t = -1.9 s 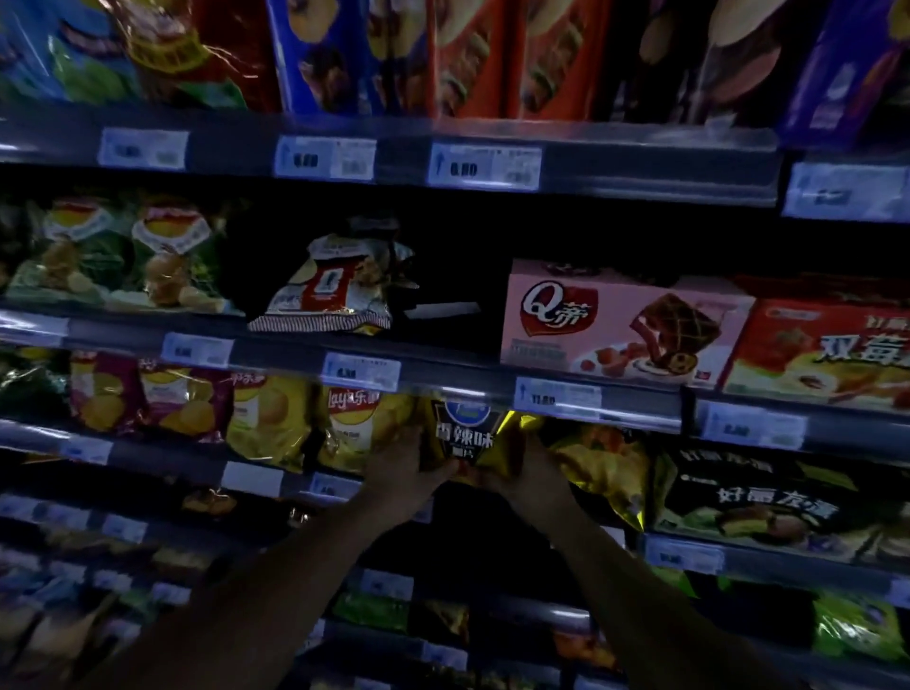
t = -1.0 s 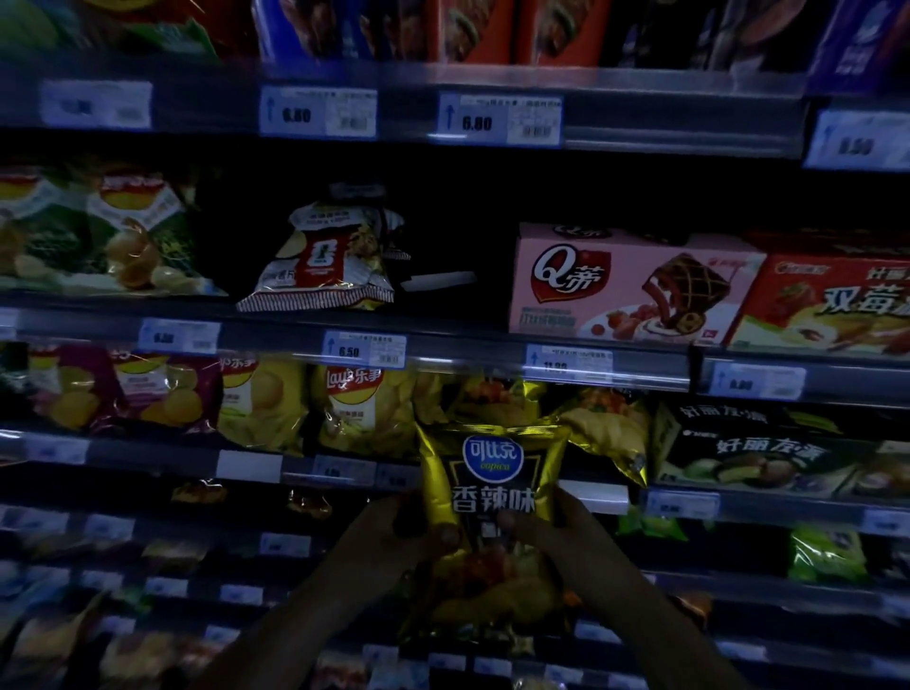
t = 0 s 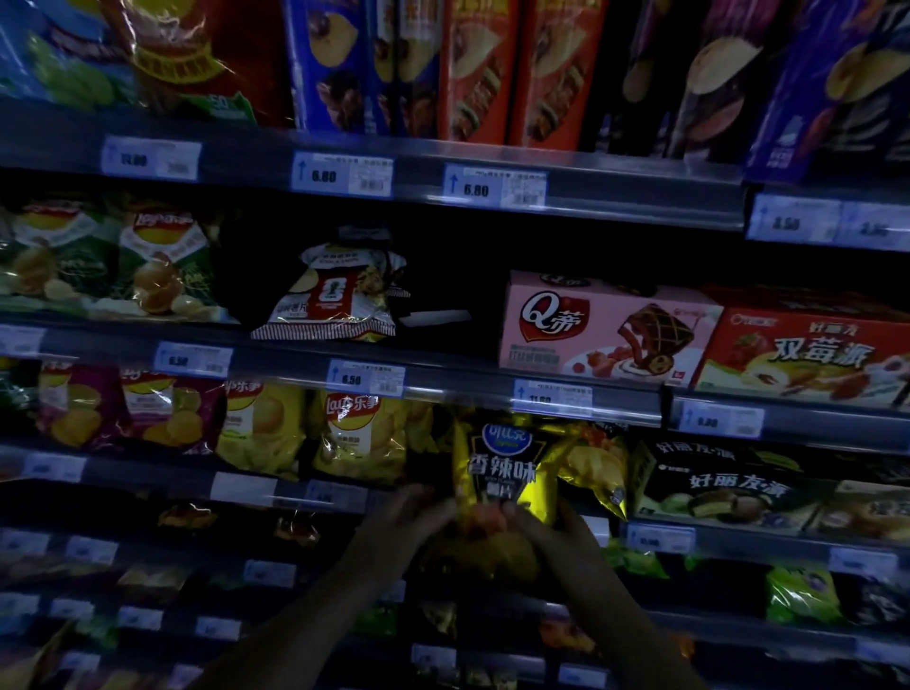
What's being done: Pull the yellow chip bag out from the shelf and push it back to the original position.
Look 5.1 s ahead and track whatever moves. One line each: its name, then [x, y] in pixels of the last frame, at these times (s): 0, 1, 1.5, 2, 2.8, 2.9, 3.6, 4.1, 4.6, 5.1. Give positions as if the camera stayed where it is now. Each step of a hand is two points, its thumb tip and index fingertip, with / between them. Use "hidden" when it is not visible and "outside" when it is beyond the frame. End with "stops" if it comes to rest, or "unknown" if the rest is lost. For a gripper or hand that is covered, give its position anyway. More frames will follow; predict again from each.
black and gold spicy chip bag: [502, 494] [484, 446] stops
yellow Lay's chip bag: [363, 434] [363, 434] [363, 430] [352, 430] [327, 489] [324, 493] [297, 531] [339, 501] [339, 438] [362, 427]
left hand: [459, 499]/[449, 498] [444, 488]/[439, 465] [331, 466]/[317, 438] [320, 453]/[315, 426] [284, 501]/[315, 490] [278, 477]/[307, 473] [223, 439]/[236, 454] [258, 440]/[279, 454] [317, 463]/[309, 442] [339, 469]/[322, 436]
right hand: [502, 510]/[509, 495] [520, 487]/[537, 478] [351, 477]/[397, 435] [323, 444]/[373, 432] [333, 481]/[355, 462] [333, 487]/[351, 465] [321, 508]/[318, 488] [350, 481]/[363, 467] [366, 497]/[383, 479] [386, 484]/[410, 448]

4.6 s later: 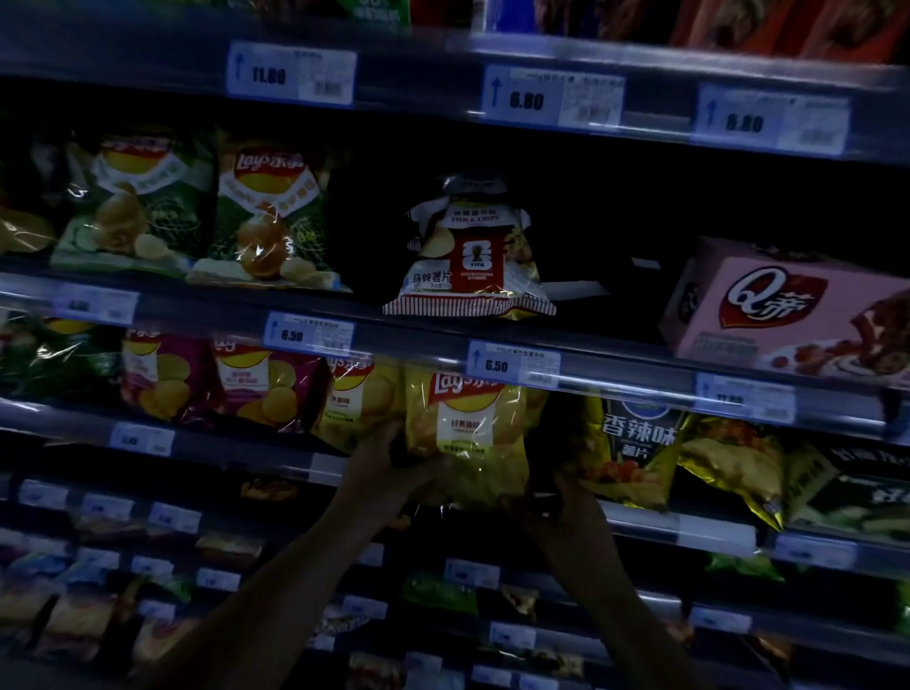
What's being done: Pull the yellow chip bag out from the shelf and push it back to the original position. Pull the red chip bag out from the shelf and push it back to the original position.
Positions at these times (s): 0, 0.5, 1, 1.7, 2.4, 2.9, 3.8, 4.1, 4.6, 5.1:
yellow Lay's chip bag: [466, 430] [486, 416] [502, 423] stops
yellow Lay's chip bag: [360, 401] [360, 401] [360, 401] [360, 401] [359, 406] [307, 487] [332, 505] [352, 500] [355, 413] [389, 405]
left hand: [449, 460]/[433, 433] [463, 463]/[440, 424] [472, 461]/[455, 424] [423, 450]/[418, 421] [315, 400]/[315, 388] [278, 483]/[300, 446] [235, 390]/[251, 394] [248, 385]/[270, 394] [321, 431]/[319, 408] [345, 424]/[342, 405]
right hand: [502, 499]/[517, 478] [519, 484]/[541, 442] [524, 502]/[543, 466] [477, 467]/[474, 469] [340, 399]/[354, 403] [317, 479]/[327, 454] [336, 489]/[345, 464] [358, 478]/[360, 458] [370, 467]/[391, 438] [365, 467]/[412, 433]

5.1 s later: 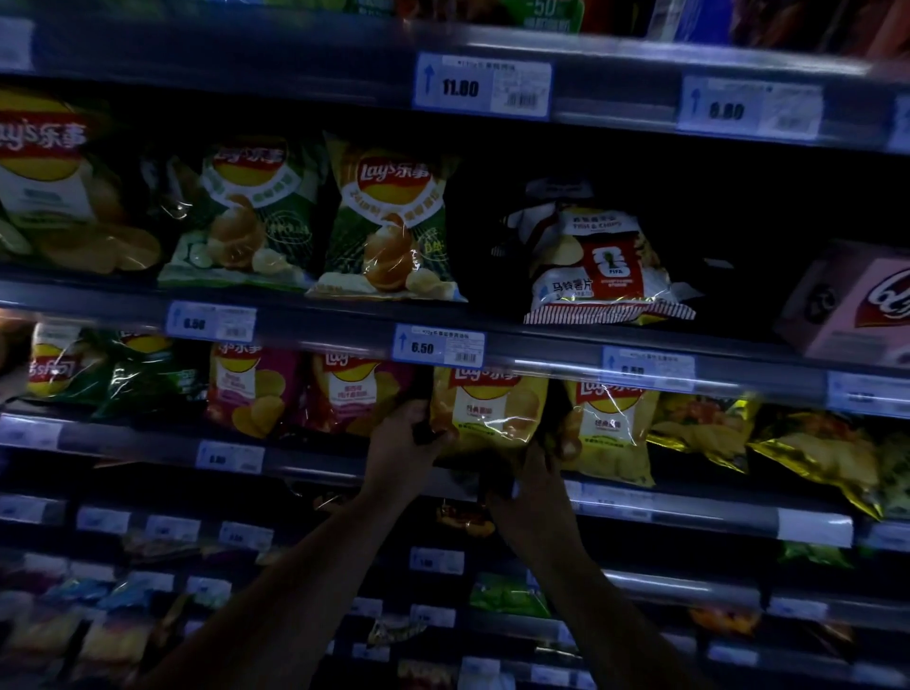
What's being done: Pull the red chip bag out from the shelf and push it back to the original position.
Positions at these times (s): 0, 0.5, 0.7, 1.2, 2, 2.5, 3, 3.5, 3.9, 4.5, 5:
pinkish-red Lay's chip bag: [354, 391] [354, 391] [354, 391] [354, 391] [343, 392] [347, 437] [339, 488] [165, 546] [221, 538] [345, 400] [362, 392]
left hand: [453, 434]/[445, 415] [443, 441]/[440, 429] [456, 448]/[451, 428] [374, 428]/[375, 413] [322, 395]/[308, 392] [292, 460]/[298, 458] [117, 609]/[141, 624] [135, 482]/[147, 454] [157, 420]/[198, 438] [314, 426]/[298, 401] [335, 412]/[326, 391]
right hand: [483, 477]/[518, 440] [499, 484]/[519, 444] [499, 473]/[519, 433] [469, 471]/[473, 445] [361, 402]/[386, 371] [343, 435]/[371, 413] [349, 493]/[354, 497] [191, 517]/[217, 491] [245, 498]/[263, 488] [369, 427]/[394, 408] [373, 445]/[401, 401]

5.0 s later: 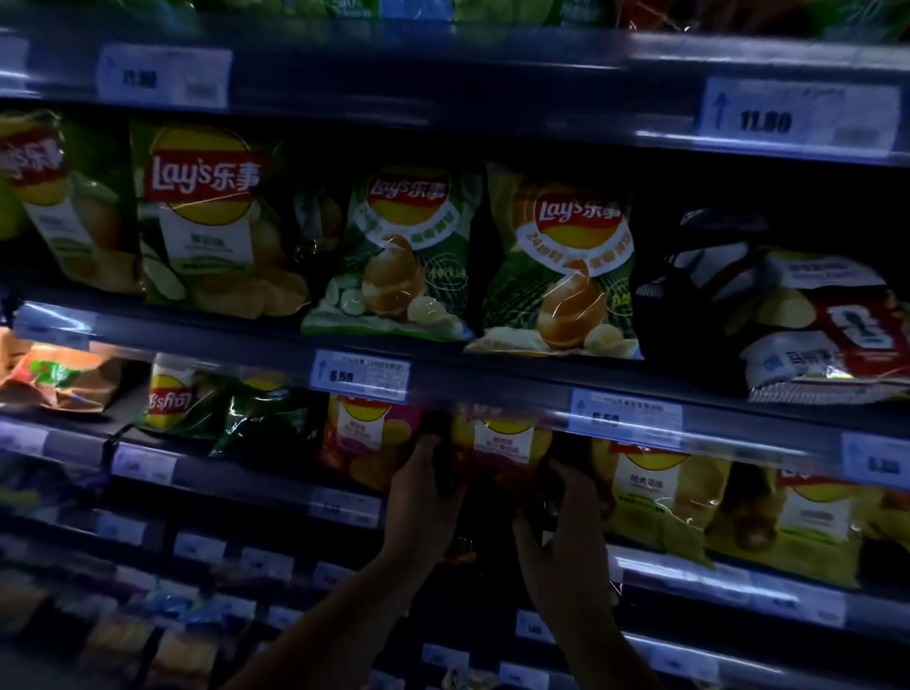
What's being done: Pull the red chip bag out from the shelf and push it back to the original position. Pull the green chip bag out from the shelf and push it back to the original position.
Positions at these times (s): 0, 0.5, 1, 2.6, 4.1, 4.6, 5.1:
pinkish-red Lay's chip bag: [368, 440] [375, 431] [362, 440] [355, 494] [375, 440] stops
dark green Lay's chip bag: [264, 418] [264, 418] [264, 418] [264, 418] [259, 399] [152, 429] [116, 465]
left hand: [466, 470]/[455, 445] [335, 440]/[319, 419] [325, 431]/[318, 418] [242, 440]/[277, 465] [250, 435]/[231, 431] [120, 485]/[129, 462] [28, 532]/[68, 505]
right hand: [516, 515]/[547, 465] [382, 472]/[419, 415] [352, 424]/[381, 417] [348, 491]/[362, 486] [268, 491]/[266, 480] [204, 462]/[225, 460] [108, 459]/[175, 435]

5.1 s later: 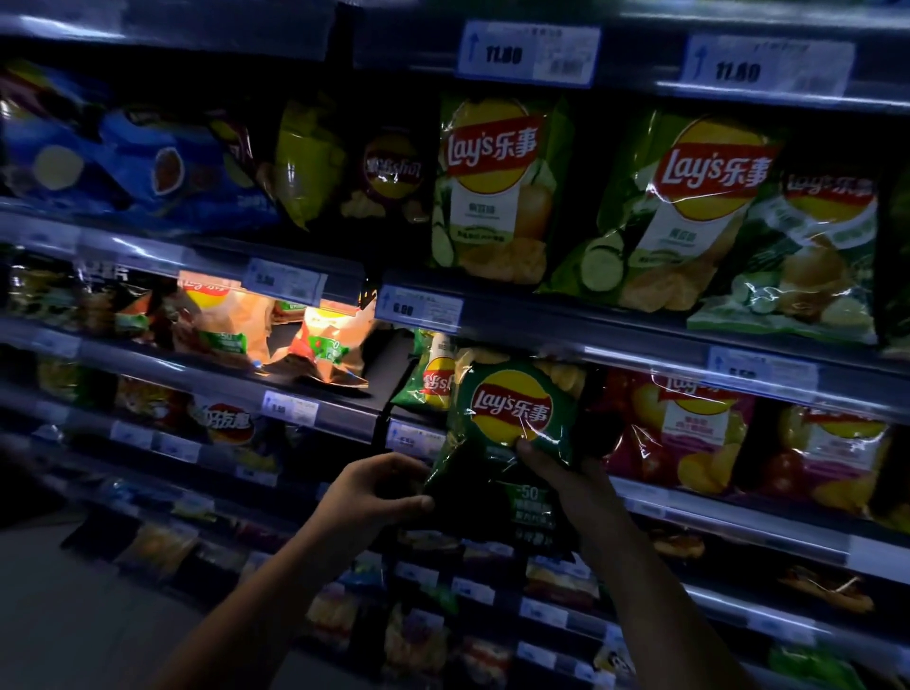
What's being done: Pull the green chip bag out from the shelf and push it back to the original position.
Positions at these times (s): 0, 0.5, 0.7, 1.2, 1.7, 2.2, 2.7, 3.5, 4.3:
dark green Lay's chip bag: [509, 448] [488, 516] [532, 536] [559, 437] [544, 392] [552, 393] [559, 398] [567, 403] [567, 403]
green Lay's chip bag with white label: [432, 373] [432, 373] [432, 373] [432, 373] [432, 373] [432, 373] [432, 373] [445, 373] [404, 407]
left hand: [441, 505]/[429, 480] [434, 426]/[442, 430] [432, 413]/[459, 438] [535, 478]/[515, 452] [524, 420]/[502, 399] [537, 397]/[518, 370] [523, 415]/[524, 382] [452, 394]/[424, 366] [354, 438]/[362, 420]
right hand: [516, 442]/[530, 420] [496, 535]/[498, 493] [552, 551]/[545, 517] [572, 442]/[582, 413] [591, 443]/[602, 407] [567, 439]/[599, 388] [566, 433]/[592, 392] [486, 412]/[487, 390] [399, 429]/[415, 412]

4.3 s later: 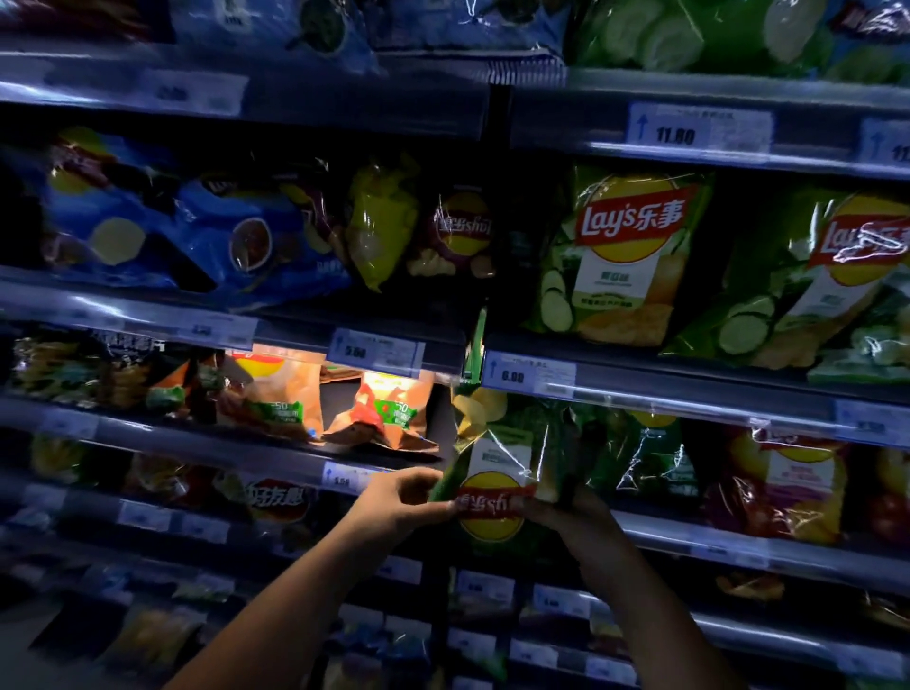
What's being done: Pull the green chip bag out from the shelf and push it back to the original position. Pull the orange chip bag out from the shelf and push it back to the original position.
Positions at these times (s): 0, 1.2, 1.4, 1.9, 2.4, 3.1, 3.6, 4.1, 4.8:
green Lay's chip bag with white label: [505, 477] [517, 533] [540, 505] [531, 457] [530, 434] stops
orange Lay's chip bag: [387, 411] [387, 411] [387, 411] [387, 411] [387, 411] [392, 406] [396, 429] [392, 485] [396, 512]
left hand: [462, 518]/[456, 493] [437, 425]/[439, 420] [447, 424]/[467, 442] [499, 462]/[493, 447] [498, 462]/[495, 427] [363, 435]/[355, 414] [339, 474]/[343, 452] [316, 552]/[330, 507] [323, 422]/[341, 423]
right hand: [516, 505]/[516, 480] [539, 527]/[534, 513] [560, 499]/[560, 489] [569, 484]/[585, 473] [580, 486]/[577, 451] [383, 428]/[424, 414] [392, 446]/[416, 445] [369, 488]/[409, 476] [402, 529]/[413, 497]

